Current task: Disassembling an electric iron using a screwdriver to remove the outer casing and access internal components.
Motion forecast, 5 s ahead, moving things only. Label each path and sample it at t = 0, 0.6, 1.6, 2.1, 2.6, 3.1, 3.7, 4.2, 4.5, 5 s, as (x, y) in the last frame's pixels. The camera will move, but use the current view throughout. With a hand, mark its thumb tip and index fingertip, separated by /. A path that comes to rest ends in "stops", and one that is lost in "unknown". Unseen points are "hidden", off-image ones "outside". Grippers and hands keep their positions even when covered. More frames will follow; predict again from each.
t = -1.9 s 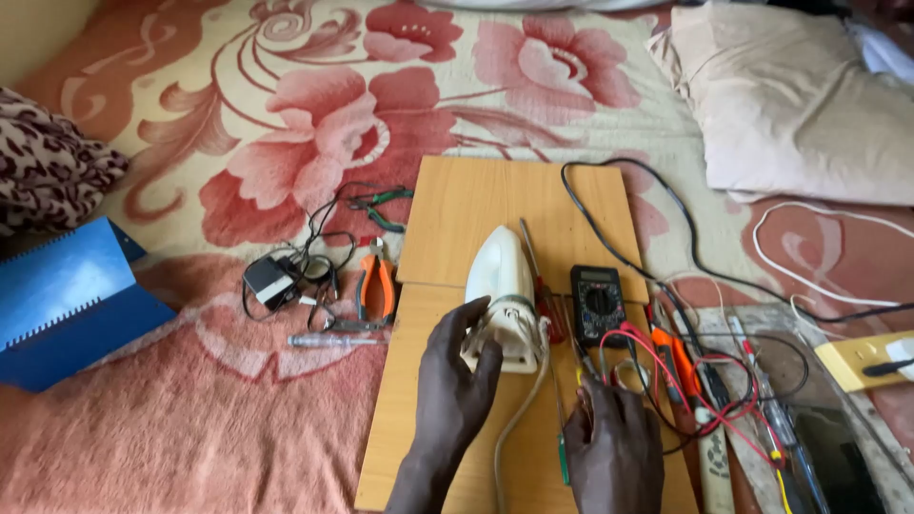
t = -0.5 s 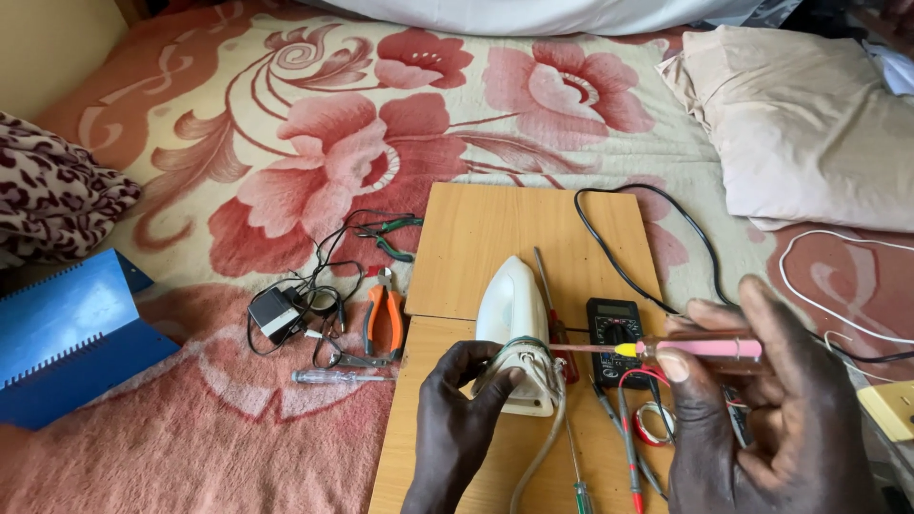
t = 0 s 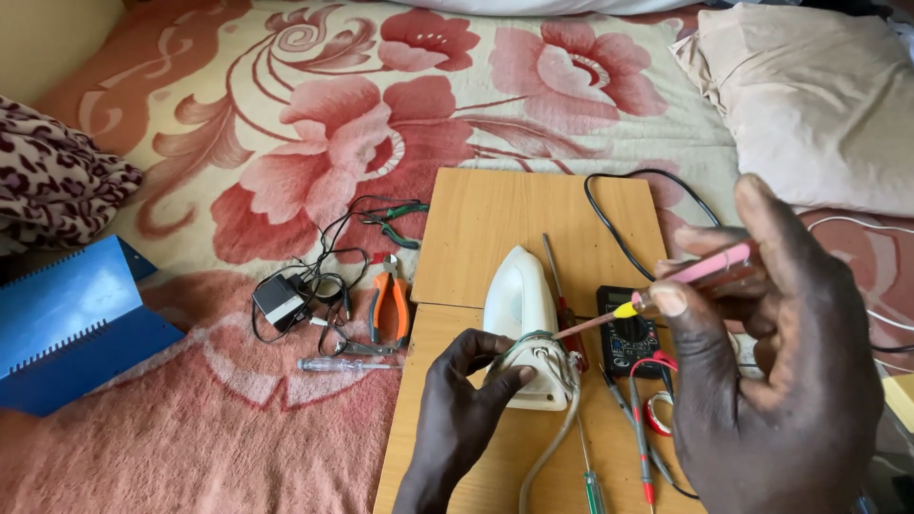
white electric iron with cord: (521, 326) (521, 332) (519, 268) (526, 269) (524, 273) (505, 291) (510, 314) (535, 328) (520, 319) (509, 323)
pink-handled screwdriver with yellow collar: (650, 300) (635, 279) (601, 442) (614, 419) (626, 398) (640, 458) (651, 489) (632, 450) (643, 453) (646, 458)
left hand: (529, 369)/(511, 357) (533, 376)/(520, 350) (480, 295)/(502, 288) (521, 310)/(517, 295) (507, 298)/(515, 308) (499, 333)/(509, 325) (486, 334)/(507, 318) (512, 349)/(536, 336) (507, 342)/(523, 322) (511, 345)/(522, 319)
right hand: (671, 283)/(751, 194) (645, 238)/(724, 127) (548, 315)/(539, 296) (603, 310)/(588, 301) (576, 383)/(581, 367) (585, 431)/(577, 410) (626, 503)/outside (568, 437)/(582, 369) (597, 428)/(600, 405) (587, 429)/(567, 441)

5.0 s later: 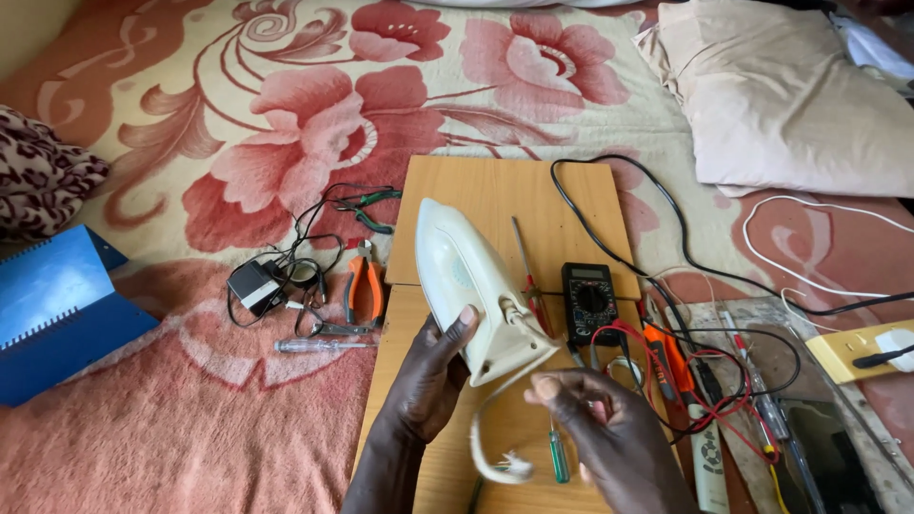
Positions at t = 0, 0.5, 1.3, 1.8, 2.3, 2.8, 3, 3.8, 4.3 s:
white electric iron with cord: (473, 293) (477, 297) (503, 314) (499, 316) (497, 317) (495, 310) (495, 310) (489, 303) (497, 267)
pink-handled screwdriver with yellow collar: (598, 410) (593, 407) (554, 444) (634, 408) (597, 334) (529, 319) (520, 313) (502, 319) (485, 323)
left hand: (474, 312)/(486, 290) (477, 308)/(483, 286) (501, 318)/(501, 329) (439, 354)/(472, 327) (494, 389)/(493, 339) (484, 393)/(492, 326) (485, 393)/(493, 325) stops
right hand: (545, 387)/(528, 400) (541, 389)/(548, 410) (505, 422)/(512, 433) (596, 421)/(582, 380) (588, 336)/(642, 227) (519, 319)/(539, 249) (510, 313)/(521, 251) (491, 314)/(507, 256) (469, 333)/(456, 286)

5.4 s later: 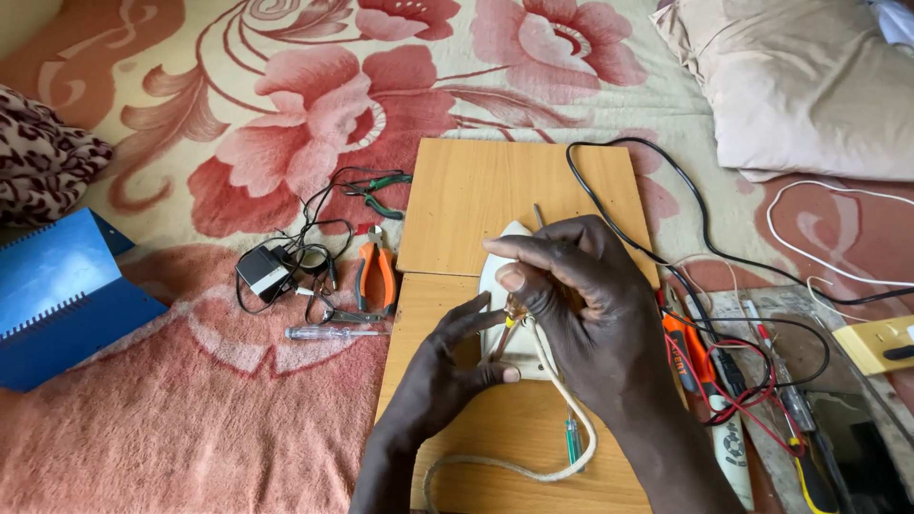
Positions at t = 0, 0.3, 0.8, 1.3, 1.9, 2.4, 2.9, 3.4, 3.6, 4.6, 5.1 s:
white electric iron with cord: (503, 300) (518, 344) (518, 344) (504, 268) (501, 263) (508, 280) (510, 278) (511, 283) stops
pink-handled screwdriver with yellow collar: (513, 314) (506, 303) (525, 295) (522, 292) (520, 282) (540, 285) (530, 306) (550, 300) (548, 299) (676, 266) (608, 283)
left hand: (516, 375)/(506, 315) (502, 340)/(505, 330) (518, 339)/(497, 336) (524, 348)/(527, 307) (519, 346)/(519, 299) (505, 369)/(507, 298) (506, 370)/(506, 301) (494, 365)/(487, 356) (499, 360)/(505, 345) (461, 326)/(463, 309) (469, 344)/(473, 338)
right hand: (513, 273)/(496, 237) (523, 267)/(493, 234) (486, 326)/(493, 296) (491, 326)/(492, 300) (512, 317)/(502, 300) (519, 310)/(514, 297) (508, 330)/(507, 313) (526, 324)/(526, 312) (523, 324)/(526, 309) (624, 277)/(651, 244) (571, 307)/(594, 272)

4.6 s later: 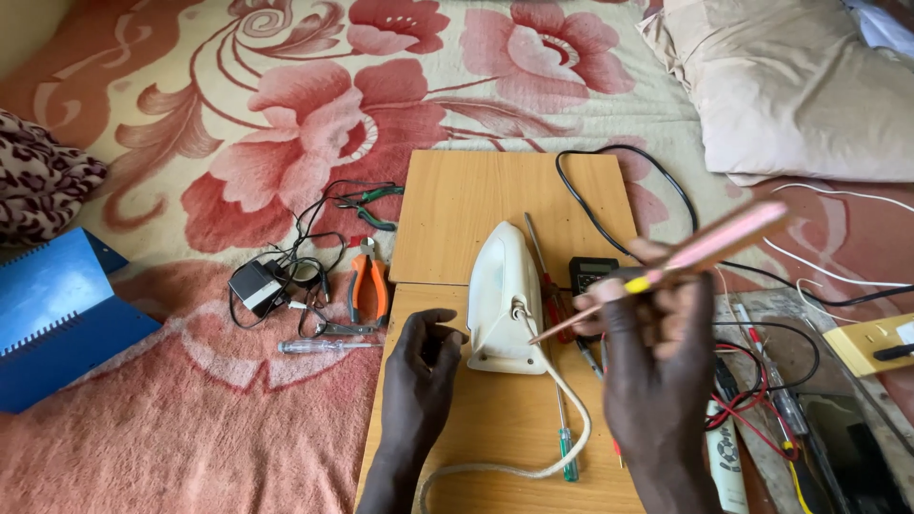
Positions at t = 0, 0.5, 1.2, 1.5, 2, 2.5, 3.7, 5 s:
white electric iron with cord: (504, 297) (504, 297) (504, 297) (499, 298) (483, 285) (493, 285) (501, 283) (501, 284)
pink-handled screwdriver with yellow collar: (660, 274) (596, 292) (577, 308) (563, 311) (551, 315) (561, 301) (560, 305) (566, 299)
left hand: (454, 338)/(455, 320) (463, 355)/(467, 349) (465, 344)/(465, 344) (464, 338)/(470, 322) (522, 349)/(509, 290) (534, 355)/(523, 292) (536, 359)/(521, 290) (531, 366)/(521, 290)
right hand: (609, 287)/(635, 253) (560, 316)/(582, 281) (542, 332)/(561, 315) (540, 333)/(554, 321) (531, 337)/(547, 324) (535, 326)/(548, 334) (587, 275)/(559, 229) (543, 330)/(550, 304)

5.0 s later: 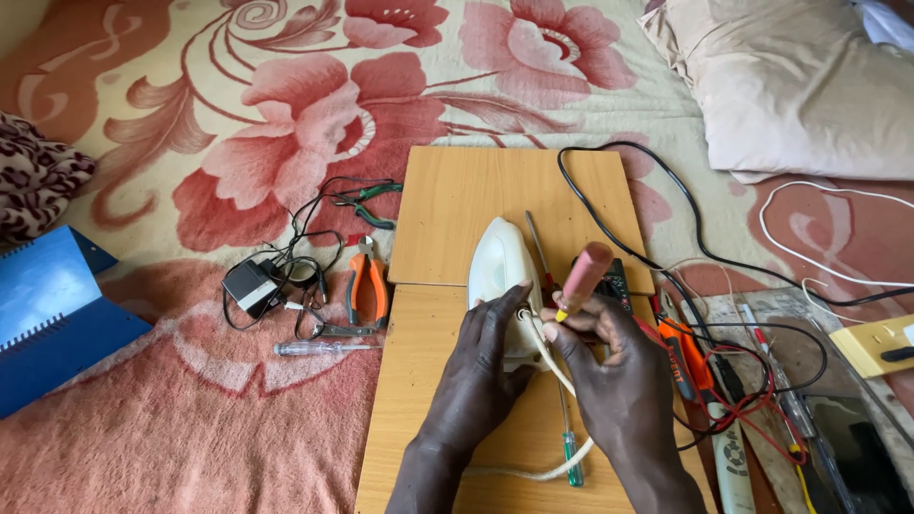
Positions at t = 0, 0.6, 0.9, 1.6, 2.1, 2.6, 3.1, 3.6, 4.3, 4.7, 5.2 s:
pink-handled screwdriver with yellow collar: (571, 298) (584, 303) (592, 305) (597, 329) (662, 333) (730, 334) (689, 306) stops
red-handled screwdriver: (547, 276) (547, 276) (547, 276) (547, 276) (547, 276) (547, 276) (547, 276) (550, 283) (688, 351) (661, 349) (643, 354)
left hand: (534, 366)/(525, 289) (534, 369)/(525, 291) (534, 371)/(525, 290) (502, 370)/(507, 282) (507, 356)/(502, 289) (507, 354)/(502, 291) (474, 340)/(484, 296) (414, 334)/(424, 311) (432, 326)/(435, 316) (434, 327)/(437, 316) (513, 417)/(502, 381)
right hand: (548, 330)/(554, 303) (558, 335)/(566, 278) (562, 341)/(575, 291) (595, 372)/(606, 343) (659, 368)/(670, 346) (738, 381)/(742, 351) (573, 338)/(585, 313) (565, 350)/(581, 330) (806, 335)/(799, 309) (756, 330)/(752, 308) (737, 327)/(726, 311)

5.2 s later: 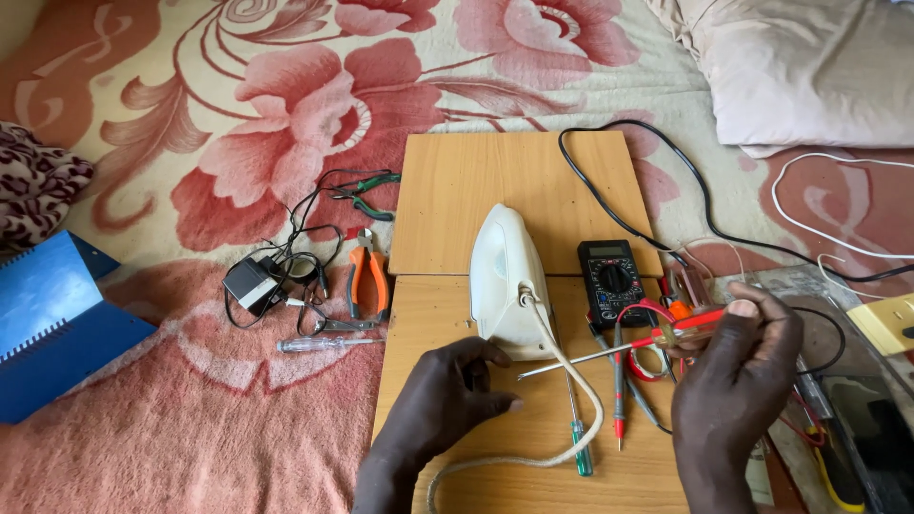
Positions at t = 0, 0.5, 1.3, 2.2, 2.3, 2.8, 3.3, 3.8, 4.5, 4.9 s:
red-handled screwdriver: (647, 341) (650, 338) (711, 361) (707, 320) (676, 341) (662, 331) (569, 251) (566, 205) (513, 209) (507, 217)
left hand: (518, 407)/(506, 371) (461, 342)/(460, 339) (459, 312)/(459, 315) (480, 306)/(487, 289) (484, 303)/(483, 290) (480, 290)/(481, 282) (472, 250)/(468, 239) (471, 240)/(470, 235) stops
right hand: (747, 308)/(735, 291) (748, 309)/(733, 290) (803, 311)/(765, 284) (658, 312)/(679, 347) (648, 351)/(665, 360) (632, 342)/(628, 338) (542, 249)/(538, 237) (557, 217)/(556, 207) (476, 235)/(480, 221) (480, 231)/(474, 222)

